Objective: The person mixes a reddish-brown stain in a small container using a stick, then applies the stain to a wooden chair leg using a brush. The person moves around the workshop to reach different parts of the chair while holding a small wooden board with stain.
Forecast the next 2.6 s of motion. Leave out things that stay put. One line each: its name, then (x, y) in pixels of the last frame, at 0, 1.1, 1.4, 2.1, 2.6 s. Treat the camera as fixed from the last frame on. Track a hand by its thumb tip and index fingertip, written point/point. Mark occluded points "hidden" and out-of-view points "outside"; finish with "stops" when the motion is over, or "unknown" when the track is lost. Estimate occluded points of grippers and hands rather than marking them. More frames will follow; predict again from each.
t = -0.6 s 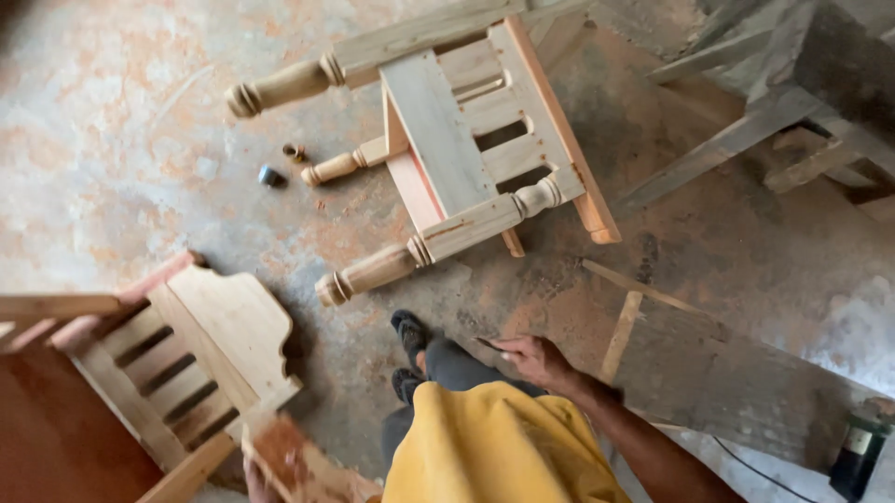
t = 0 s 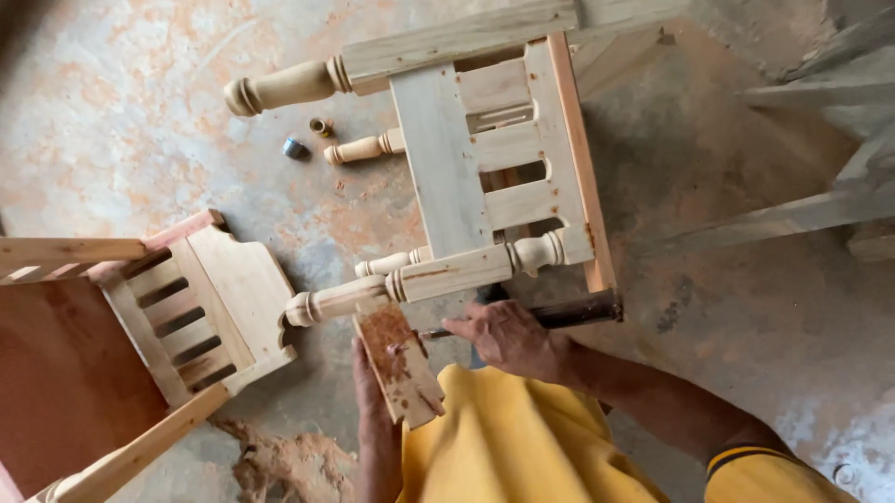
small stained wooden board: (400, 363) (465, 311) (471, 318) (432, 384) (438, 381)
dark-handled chisel tool: (531, 319) (551, 238) (551, 251) (567, 121) (562, 109)
left hand: (356, 340)/(396, 325) (420, 295)/(444, 276) (427, 302)/(448, 289) (386, 373)/(409, 356) (392, 370)/(413, 354)
right hand: (477, 334)/(450, 323) (491, 283)/(481, 281) (493, 279)/(498, 276) (525, 127)/(501, 125) (528, 122)/(499, 126)

